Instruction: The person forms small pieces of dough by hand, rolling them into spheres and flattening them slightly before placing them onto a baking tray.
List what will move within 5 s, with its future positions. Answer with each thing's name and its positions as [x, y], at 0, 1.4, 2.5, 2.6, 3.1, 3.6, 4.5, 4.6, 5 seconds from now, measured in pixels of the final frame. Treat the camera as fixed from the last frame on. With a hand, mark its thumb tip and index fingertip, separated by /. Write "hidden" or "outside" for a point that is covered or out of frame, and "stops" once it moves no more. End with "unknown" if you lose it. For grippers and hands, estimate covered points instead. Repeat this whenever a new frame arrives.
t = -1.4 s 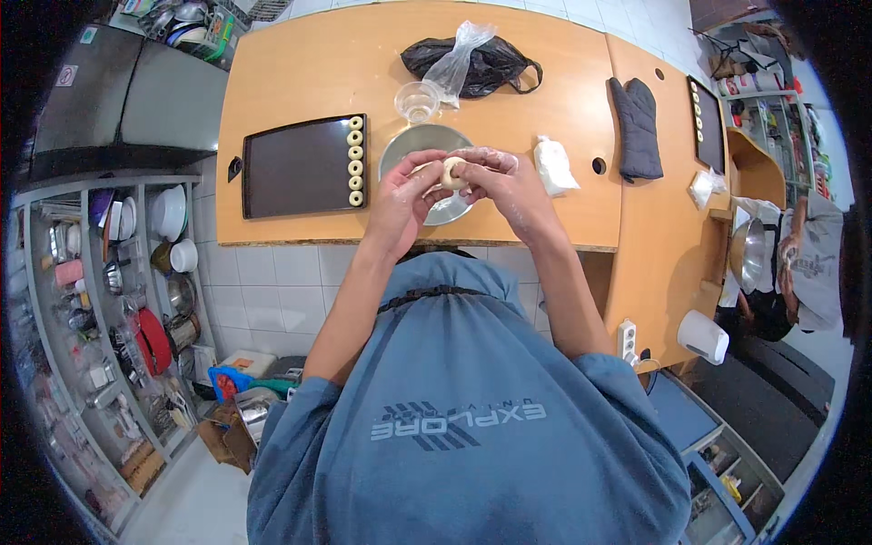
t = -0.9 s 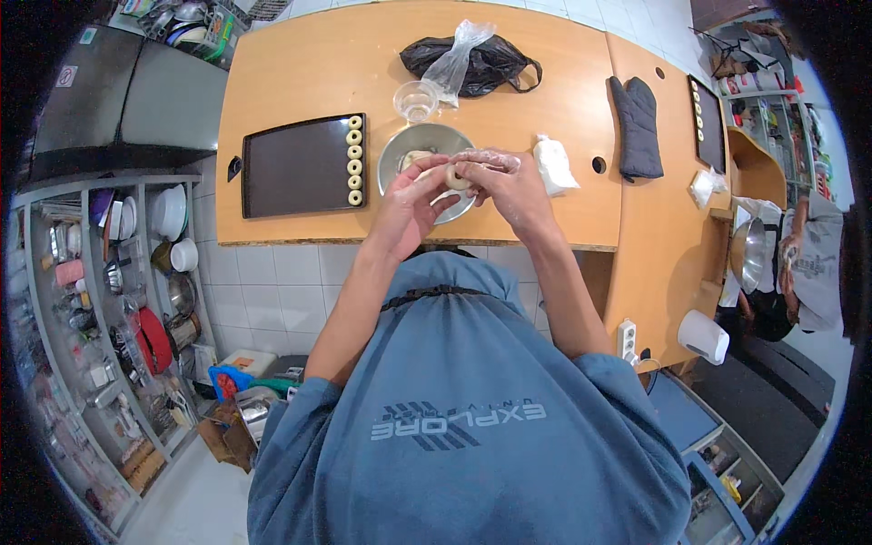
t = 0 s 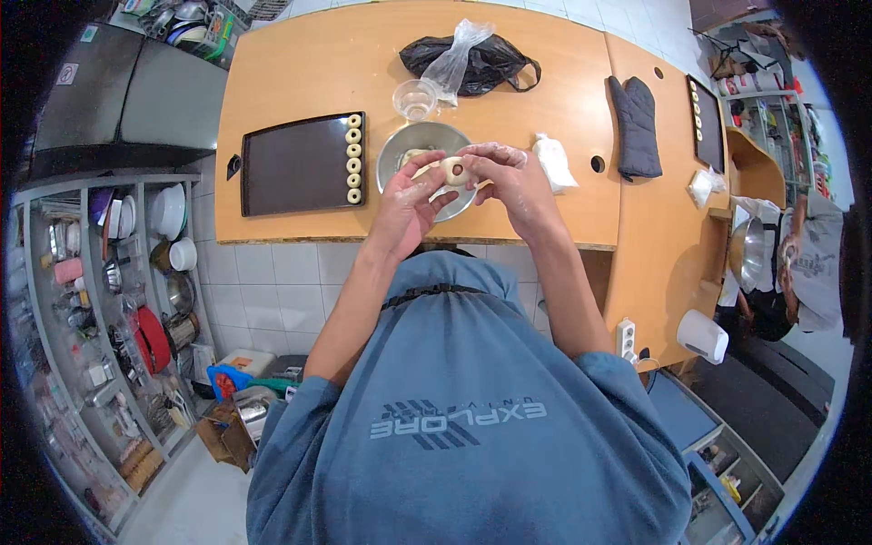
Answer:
small dough ring: [455, 170] [447, 174] [454, 170] [456, 168] [442, 170] [417, 165] [342, 129] stops
left hand: [432, 168]/[441, 155] [431, 169]/[438, 153] [441, 165]/[444, 156] [445, 166]/[447, 157] [437, 167]/[437, 156] [406, 165]/[409, 155] [338, 129]/[340, 127] stops
right hand: [467, 161]/[460, 156] [452, 169]/[447, 165] [458, 166]/[458, 164] [462, 163]/[462, 159] [449, 168]/[446, 164] [424, 167]/[422, 160] [343, 127]/[348, 127] [350, 127]/[353, 125] [360, 124]/[356, 126]

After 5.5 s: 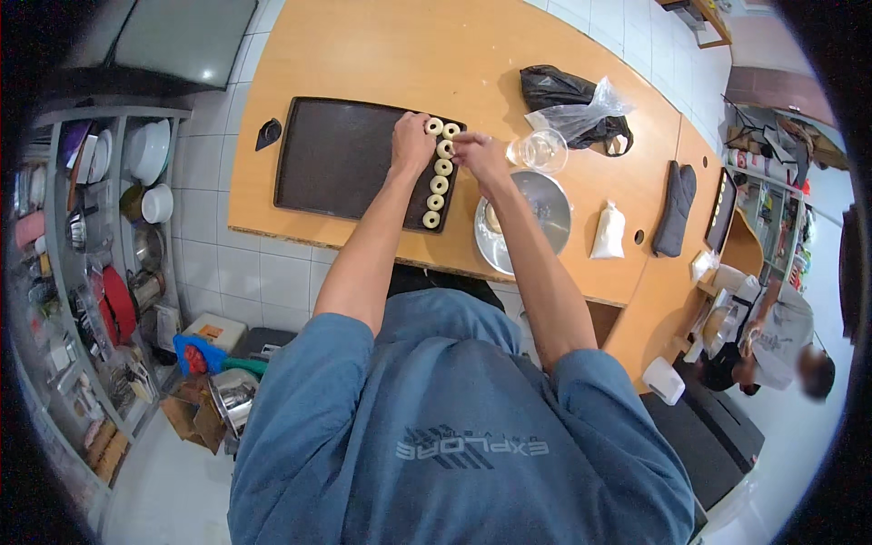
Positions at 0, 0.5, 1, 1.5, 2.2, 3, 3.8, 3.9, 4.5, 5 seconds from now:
left hand: [425, 132]/[429, 122] [452, 171]/[450, 160] [497, 230]/[503, 225] [499, 225]/[501, 199] [495, 219]/[500, 203] [499, 222]/[509, 206] [495, 224]/[505, 208] [501, 229]/[509, 212] [497, 241]/[514, 221] [493, 239]/[503, 219]
right hand: [460, 146]/[453, 140] [529, 238]/[530, 225] [512, 220]/[519, 218] [496, 211]/[505, 212] [505, 216]/[510, 214] [508, 224]/[510, 226] [549, 237]/[540, 232] [557, 231]/[546, 228] [509, 226]/[515, 220] [505, 227]/[506, 228]

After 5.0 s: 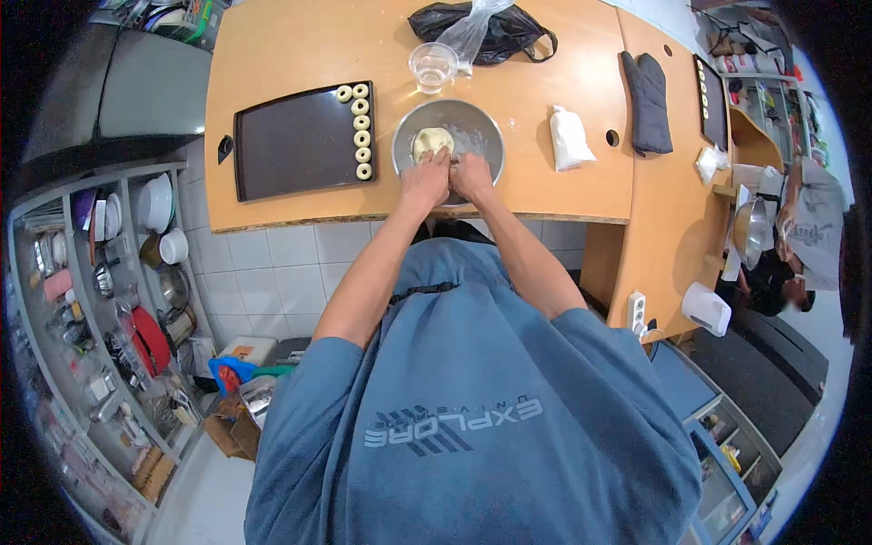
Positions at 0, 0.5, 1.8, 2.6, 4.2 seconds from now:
left hand: [439, 177]/[445, 156] [435, 174]/[443, 155] [429, 122]/[453, 114] [436, 135]/[474, 114] [442, 130]/[486, 110]
right hand: [450, 164]/[456, 166] [452, 159]/[459, 160] [448, 147]/[446, 116] [398, 162]/[405, 110] [393, 165]/[393, 102]

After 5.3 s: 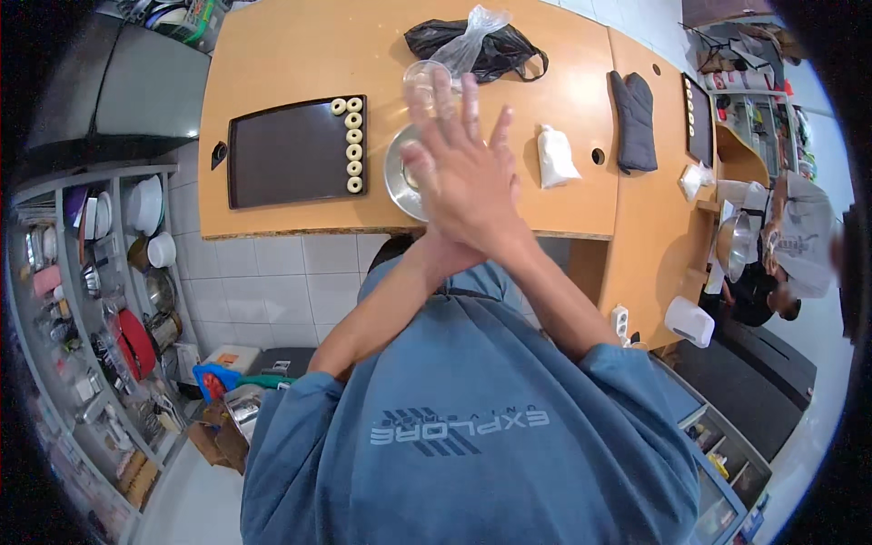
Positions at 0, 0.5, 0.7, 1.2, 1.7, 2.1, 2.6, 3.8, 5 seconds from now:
left hand: [441, 141]/[492, 125] [445, 146]/[494, 132] [442, 149]/[494, 134] [443, 153]/[497, 131] [440, 142]/[491, 134] [501, 169]/[503, 132] unknown
right hand: [396, 169]/[400, 108] [396, 198]/[389, 138] [428, 149]/[434, 94] [377, 216]/[364, 155] [395, 219]/[388, 158] [403, 214]/[398, 152] [418, 201]/[409, 138] [427, 199]/[442, 127] [435, 196]/[448, 132]

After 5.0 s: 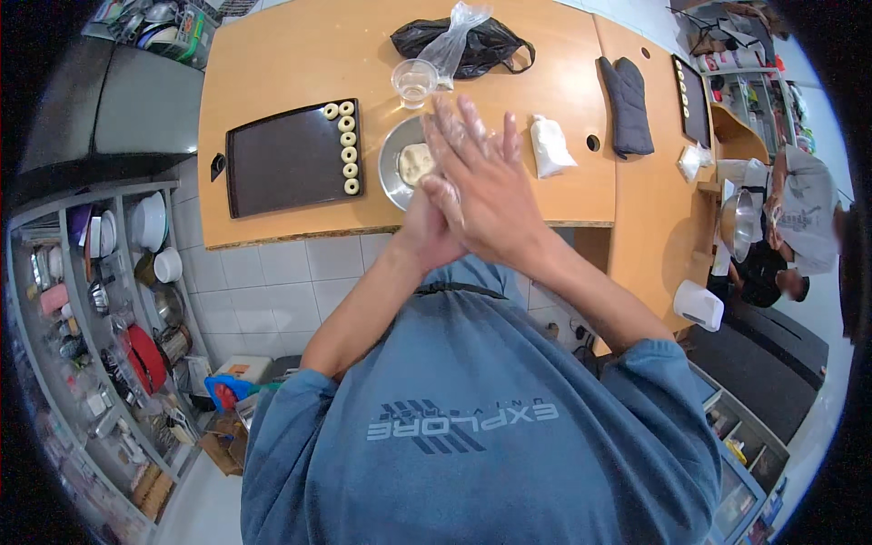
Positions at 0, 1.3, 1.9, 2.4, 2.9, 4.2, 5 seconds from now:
left hand: [447, 150]/[511, 145] [438, 155]/[514, 153] [449, 125]/[515, 130] [425, 135]/[498, 125] [466, 142]/[526, 141] [443, 135]/[515, 133] [462, 133]/[516, 129]
right hand: [423, 187]/[431, 123] [421, 180]/[436, 110] [395, 233]/[394, 165] [410, 219]/[407, 150] [429, 182]/[444, 116] [424, 164]/[439, 97] [398, 177]/[420, 101]

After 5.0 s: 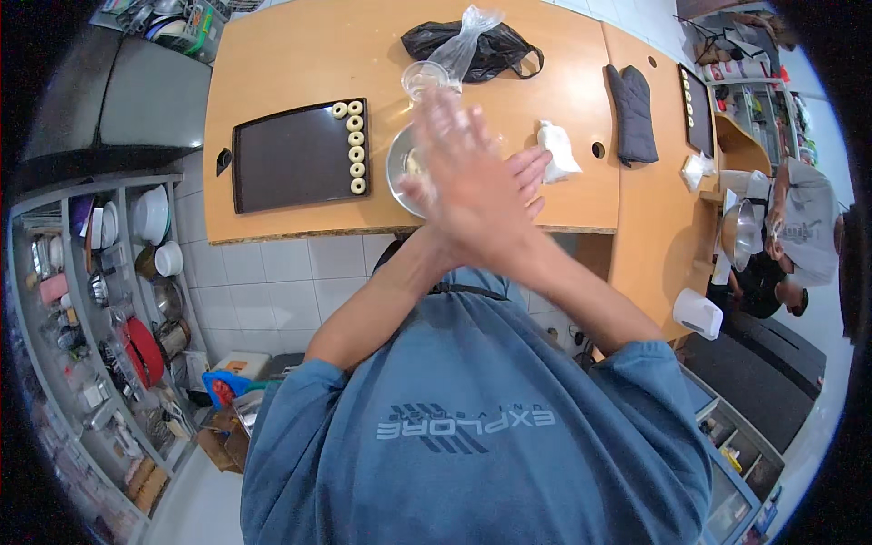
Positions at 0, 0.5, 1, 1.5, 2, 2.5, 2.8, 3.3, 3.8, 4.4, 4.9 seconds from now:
left hand: [476, 137]/[527, 135] [473, 130]/[537, 135] [418, 130]/[509, 121] [461, 139]/[525, 128] [475, 144]/[536, 150] [463, 125]/[516, 122] [478, 140]/[536, 149] [458, 130]/[519, 129] [449, 132]/[517, 133] [471, 150]/[543, 158] [440, 136]/[509, 117]
right hand: [411, 177]/[435, 104] [407, 207]/[417, 131] [420, 201]/[437, 130] [434, 170]/[463, 109] [424, 174]/[440, 102] unknown

